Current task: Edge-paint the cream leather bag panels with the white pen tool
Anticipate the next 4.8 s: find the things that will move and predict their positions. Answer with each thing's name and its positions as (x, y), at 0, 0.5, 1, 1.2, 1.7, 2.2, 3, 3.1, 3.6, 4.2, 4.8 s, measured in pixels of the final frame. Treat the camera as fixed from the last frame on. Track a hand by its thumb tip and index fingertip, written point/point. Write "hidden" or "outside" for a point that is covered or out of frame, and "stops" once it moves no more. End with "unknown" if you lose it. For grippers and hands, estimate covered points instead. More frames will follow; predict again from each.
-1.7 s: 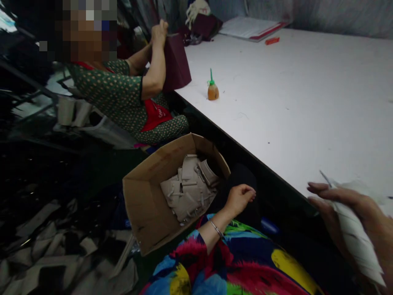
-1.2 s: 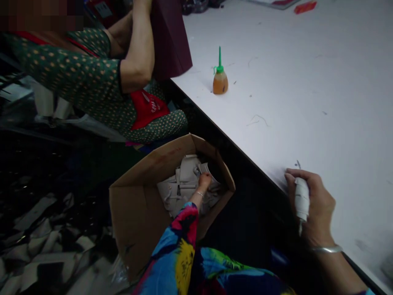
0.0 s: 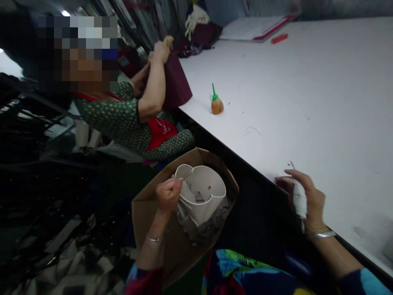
white pen tool: (300, 199) hidden hidden hidden hidden hidden outside outside outside outside outside
cream leather bag: (200, 193) hidden hidden hidden hidden outside outside outside outside outside outside
right hand: (284, 178)/(285, 172) outside unknown

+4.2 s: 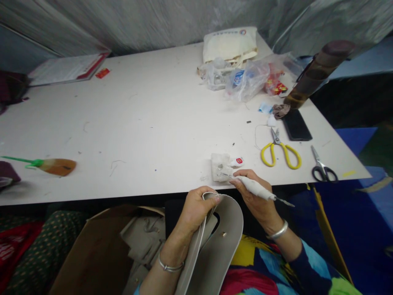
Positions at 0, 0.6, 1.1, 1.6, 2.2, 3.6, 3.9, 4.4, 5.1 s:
white pen tool: (257, 188) (260, 187) (255, 183) (258, 192) (264, 186) (252, 184) (246, 181) (262, 229) (254, 235)
cream leather bag: (212, 244) (212, 250) (217, 256) (214, 251) (192, 245) (207, 253) (207, 254) (210, 258) (219, 292)
left hand: (222, 198)/(218, 198) (225, 202)/(222, 201) (229, 207)/(226, 208) (227, 206)/(223, 207) (205, 188)/(199, 188) (217, 197)/(212, 195) (217, 197)/(212, 196) (214, 197)/(209, 196) (220, 221)/(219, 215)
right hand: (232, 180)/(234, 178) (236, 184)/(236, 191) (233, 188)/(236, 196) (234, 188)/(236, 199) (239, 175)/(239, 179) (226, 185)/(227, 191) (223, 184)/(225, 190) (227, 214)/(220, 202) (219, 230)/(227, 219)

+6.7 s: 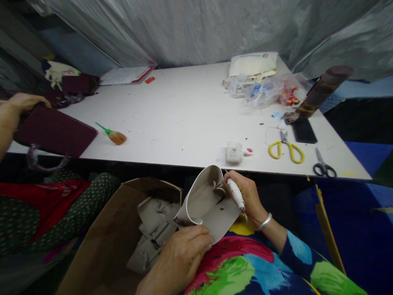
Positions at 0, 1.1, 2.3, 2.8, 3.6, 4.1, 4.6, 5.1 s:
white pen tool: (236, 193) (268, 207) (246, 204) (245, 201) (268, 177) (267, 165) (260, 163) (262, 163)
cream leather bag: (206, 205) (141, 253) (196, 237) (208, 235) (218, 213) (220, 205) (220, 203) (218, 208)
left hand: (206, 242)/(215, 244) (135, 163)/(148, 189) unknown
right hand: (229, 185)/(226, 187) (241, 187)/(237, 184) (223, 196)/(228, 191) (226, 188)/(229, 187) (249, 165)/(245, 162) (246, 156)/(247, 157) (242, 156)/(243, 156) (243, 161)/(243, 168)

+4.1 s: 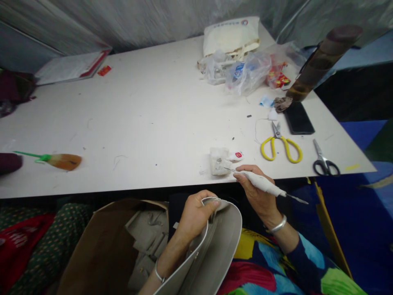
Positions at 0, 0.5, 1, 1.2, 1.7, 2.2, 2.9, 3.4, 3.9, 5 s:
white pen tool: (263, 184) (253, 182) (257, 182) (256, 187) (249, 187) (271, 187) (254, 183) (254, 179) (244, 183) (267, 238)
cream leather bag: (209, 247) (209, 245) (207, 255) (208, 256) (211, 258) (210, 251) (203, 252) (203, 257) (206, 258) (207, 275)
left hand: (220, 202)/(217, 204) (219, 201)/(217, 203) (222, 204)/(220, 206) (224, 206)/(222, 207) (226, 209)/(223, 213) (220, 205)/(216, 208) (214, 202)/(210, 203) (216, 204)/(214, 204) (219, 206)/(217, 208) (220, 210)/(215, 208)
right hand: (235, 174)/(237, 172) (230, 174)/(231, 172) (232, 182)/(233, 189) (230, 189)/(232, 195) (227, 190)/(232, 201) (242, 178)/(241, 185) (229, 172)/(230, 175) (229, 182)/(231, 189) (222, 189)/(225, 194) (236, 235)/(225, 216)

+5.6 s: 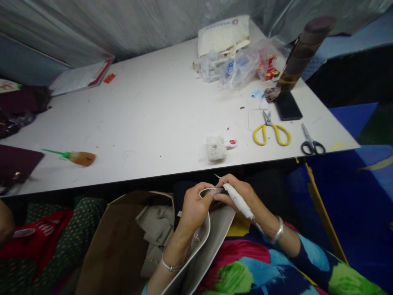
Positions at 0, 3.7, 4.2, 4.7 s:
white pen tool: (238, 201) hidden (156, 190) (154, 197)
cream leather bag: hidden (171, 244) (156, 257) outside
left hand: (216, 192)/(215, 192) (171, 236)/(171, 239) (157, 265)/(156, 257) outside

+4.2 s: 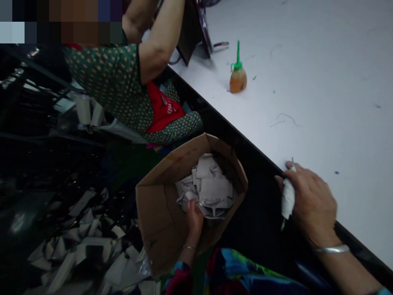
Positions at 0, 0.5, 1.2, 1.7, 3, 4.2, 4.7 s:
white pen tool: (287, 197) (309, 226) hidden hidden hidden hidden hidden
cream leather bag: (200, 202) (167, 214) hidden hidden hidden outside outside
left hand: (197, 208)/(200, 202) (142, 216)/(136, 199) unknown
right hand: (278, 181)/(281, 174) (293, 207)/(290, 192) unknown

